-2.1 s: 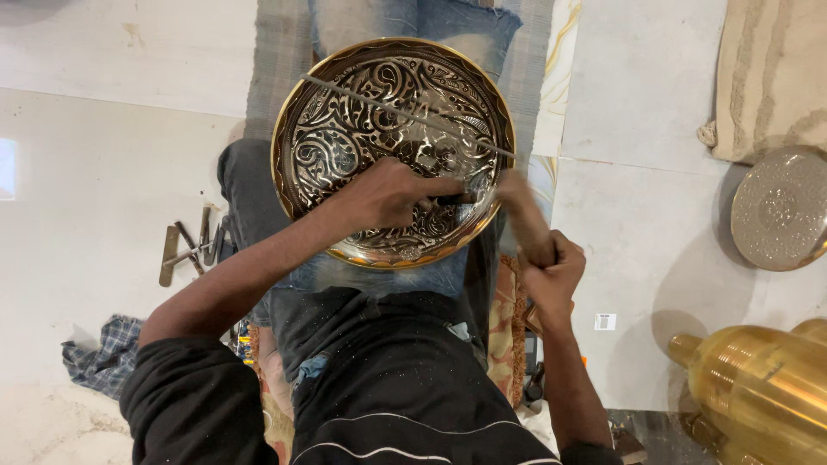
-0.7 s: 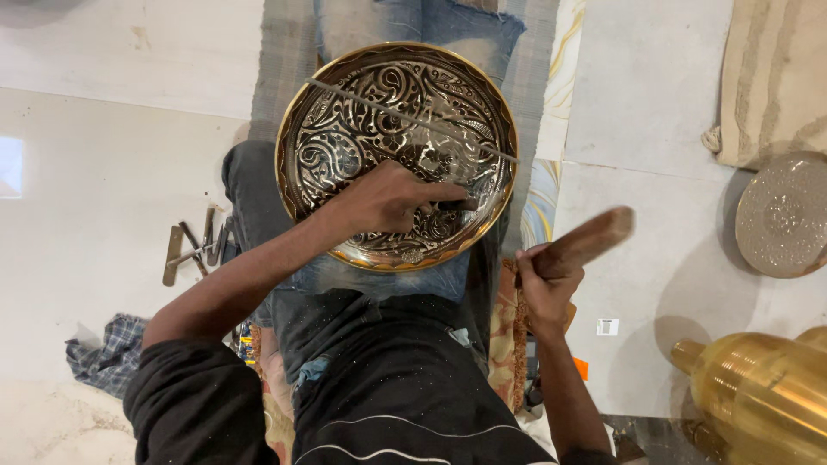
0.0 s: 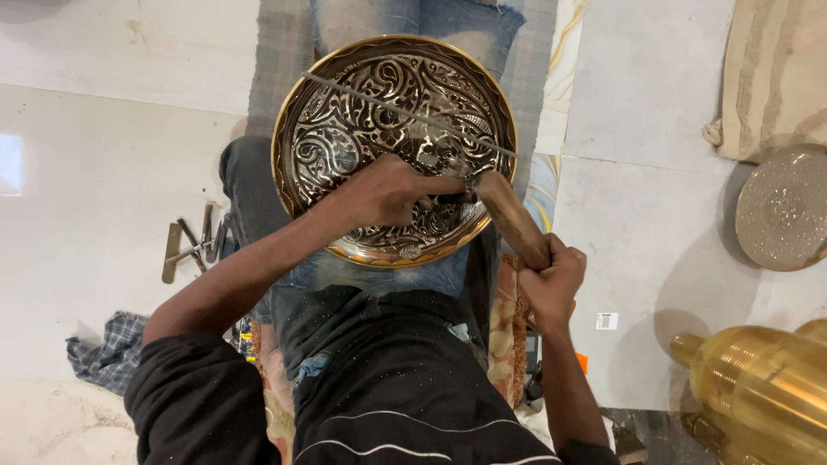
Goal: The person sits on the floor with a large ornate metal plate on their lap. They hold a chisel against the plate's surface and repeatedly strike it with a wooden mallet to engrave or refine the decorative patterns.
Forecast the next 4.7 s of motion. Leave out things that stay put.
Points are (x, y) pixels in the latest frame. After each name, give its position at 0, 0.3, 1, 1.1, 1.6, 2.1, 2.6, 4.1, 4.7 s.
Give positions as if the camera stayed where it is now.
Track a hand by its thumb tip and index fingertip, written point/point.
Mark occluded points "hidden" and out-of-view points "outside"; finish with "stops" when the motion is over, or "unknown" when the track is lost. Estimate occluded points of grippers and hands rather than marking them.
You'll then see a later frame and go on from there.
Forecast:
small dark metal chisel: (452, 198) (450, 197) (453, 196) (453, 198) (451, 197) (451, 197) (439, 153) (453, 203) (453, 205)
long wooden mallet stick: (514, 222) (521, 220) (552, 229) (523, 221) (513, 233) (509, 227) (551, 276) (507, 224) (541, 245)
left hand: (409, 210)/(467, 185) (406, 203)/(469, 185) (409, 204)/(467, 187) (411, 204)/(471, 187) (411, 203)/(469, 186) (412, 204)/(471, 188) (434, 176)/(455, 131) (422, 202)/(470, 197) (430, 203)/(477, 198)
right hand: (522, 259)/(529, 252) (516, 255)/(527, 252) (516, 254)/(524, 254) (518, 257)/(526, 255) (516, 270)/(524, 268) (514, 265)/(523, 264) (479, 275)/(489, 278) (490, 272)/(498, 266) (483, 270)/(492, 270)

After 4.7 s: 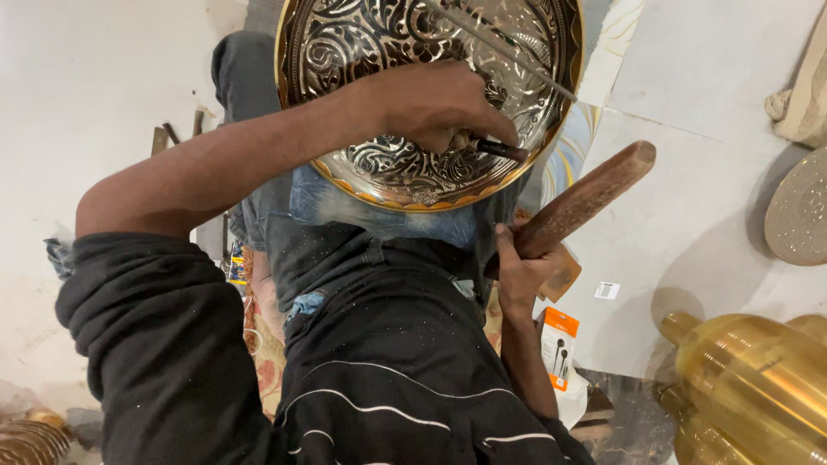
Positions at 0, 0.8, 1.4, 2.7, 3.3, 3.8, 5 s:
small dark metal chisel: (490, 147) (488, 148) (488, 147) (488, 149) (488, 146) (485, 145) (202, 93)
long wooden mallet stick: (575, 207) (557, 188) (544, 161) (535, 169) (605, 209) (555, 170) (616, 238)
left hand: (462, 141)/(521, 142) (459, 143)/(516, 140) (459, 148)/(508, 142) (454, 140)/(515, 147) (456, 140)/(519, 139) (451, 138)/(520, 138) (237, 101)/(197, 70)
right hand: (503, 226)/(513, 227) (512, 214)/(524, 219) (511, 211)/(525, 212) (511, 209)/(524, 210) (520, 207)/(529, 210) (519, 204)/(528, 210) (500, 220)/(536, 210)

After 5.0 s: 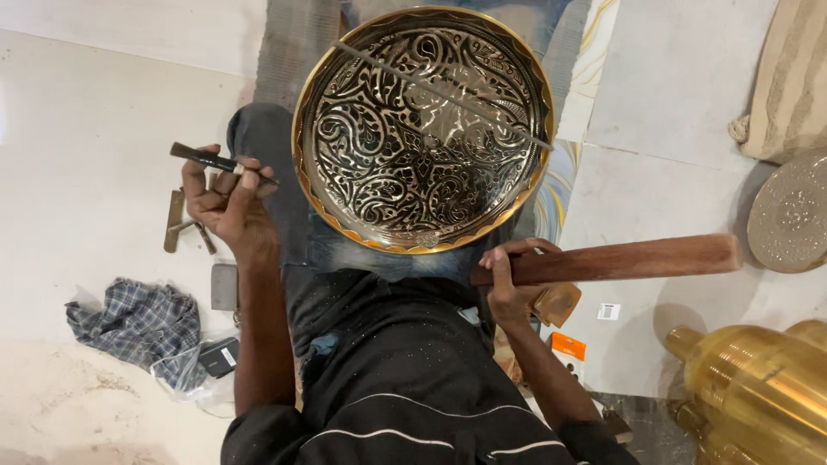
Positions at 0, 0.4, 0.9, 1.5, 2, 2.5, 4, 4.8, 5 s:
small dark metal chisel: (222, 163) (217, 202) (233, 193) (240, 197) (369, 187) (436, 203) (434, 211) stops
long wooden mallet stick: (607, 261) (587, 203) (602, 143) (575, 175) (556, 198) (482, 229) (460, 158) (445, 176) (445, 181)
left hand: (253, 167)/(218, 143) (239, 196)/(215, 183) (251, 193)/(226, 176) (249, 193)/(232, 178) (385, 207)/(378, 173) (407, 224)/(447, 195) (401, 222)/(438, 194) stops
right hand: (498, 251)/(530, 240) (502, 232)/(512, 223) (519, 200)/(532, 180) (497, 211)/(509, 210) (480, 249)/(493, 232) (460, 281)/(484, 260) (494, 237)/(500, 210) (490, 245)/(498, 219) (492, 240)/(502, 211)

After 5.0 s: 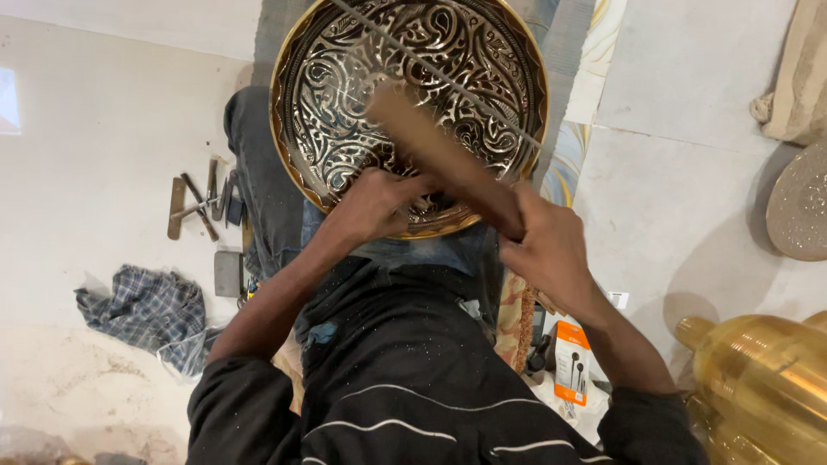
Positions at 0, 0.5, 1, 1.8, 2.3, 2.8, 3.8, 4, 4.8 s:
small dark metal chisel: (433, 195) (440, 197) (442, 197) (445, 198) (442, 194) (436, 195) (440, 195) (433, 196) (284, 53)
long wooden mallet stick: (448, 164) (514, 143) (562, 145) (495, 168) (488, 173) (469, 178) (491, 168) (466, 174) (627, 74)
left hand: (403, 209)/(443, 180) (402, 206)/(445, 178) (403, 205)/(446, 181) (403, 209)/(452, 184) (404, 206)/(449, 178) (406, 203)/(449, 175) (406, 216)/(443, 183) (406, 215)/(442, 178) (309, 63)/outside
right hand: (499, 226)/(509, 195) (500, 225)/(513, 204) (497, 229)/(509, 206) (499, 234)/(512, 214) (499, 235)/(511, 214) (500, 243)/(511, 216) (497, 232)/(511, 209) (499, 239)/(511, 214) (542, 128)/(562, 114)

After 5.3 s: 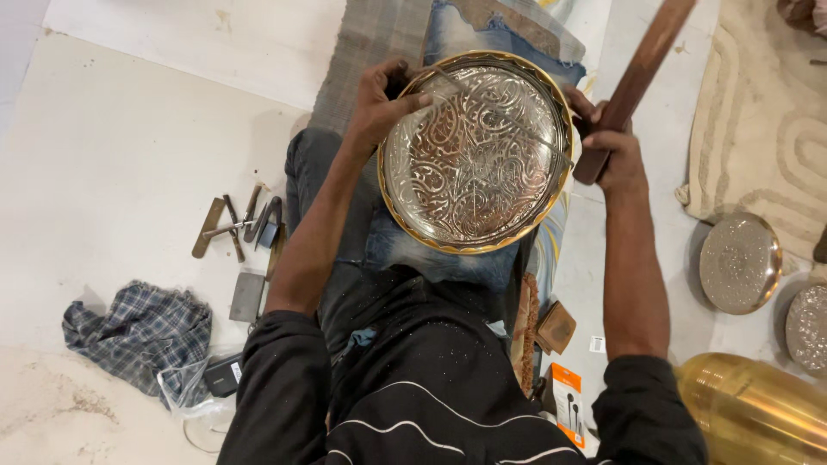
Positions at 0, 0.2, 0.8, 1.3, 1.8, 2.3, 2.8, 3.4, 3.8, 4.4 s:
small dark metal chisel: (395, 85) (394, 81) (378, 106) (327, 141) (278, 192) (490, 205) (485, 228) (486, 238) stops
long wooden mallet stick: (636, 80) (578, 45) (555, 58) (624, 188) (629, 218) (583, 306) (550, 270) (538, 226) (500, 242) (569, 233)
left hand: (455, 88)/(442, 69) (455, 79)/(447, 52) (417, 100)/(420, 79) (345, 155)/(338, 117) (287, 179)/(289, 171) (480, 221)/(503, 198) (457, 236)/(500, 222) (450, 241)/(497, 225) stops
right hand: (585, 136)/(588, 104) (565, 58)/(539, 76) (562, 88)/(528, 81) (553, 212)/(567, 210) (551, 221)/(570, 225) (495, 282)/(511, 279) (492, 300)/(503, 295) (509, 284)/(524, 276) (524, 292)/(539, 284) (528, 274)/(542, 272)

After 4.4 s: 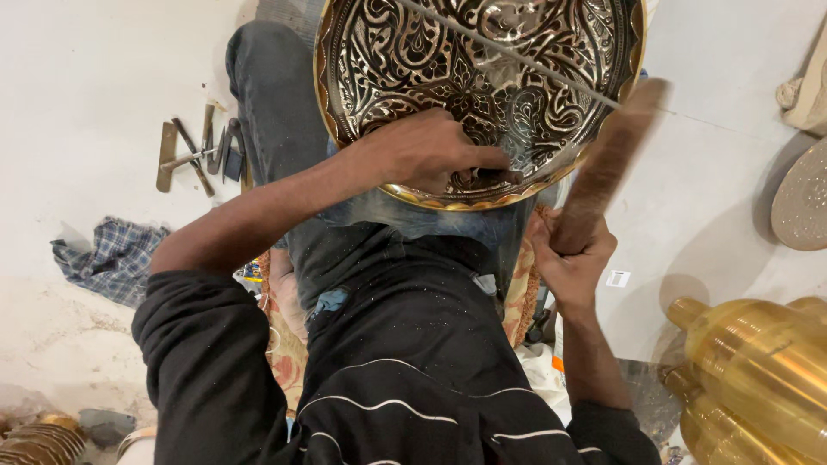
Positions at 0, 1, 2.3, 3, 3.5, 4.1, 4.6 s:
long wooden mallet stick: (607, 168) (600, 171) (542, 170) (574, 207) (561, 217) (567, 223) (585, 230)
left hand: (443, 172)/(511, 159) (448, 174)/(511, 163) (452, 169)/(514, 167) (464, 168)/(503, 170) (467, 174)/(507, 173) (474, 171)/(516, 171) (469, 169)/(526, 175)
right hand: (543, 221)/(561, 218) (539, 217)/(549, 220) (520, 242)/(534, 229) (517, 245)/(535, 248) (544, 257)/(556, 257) (542, 253)/(551, 250) (548, 246)/(560, 251)

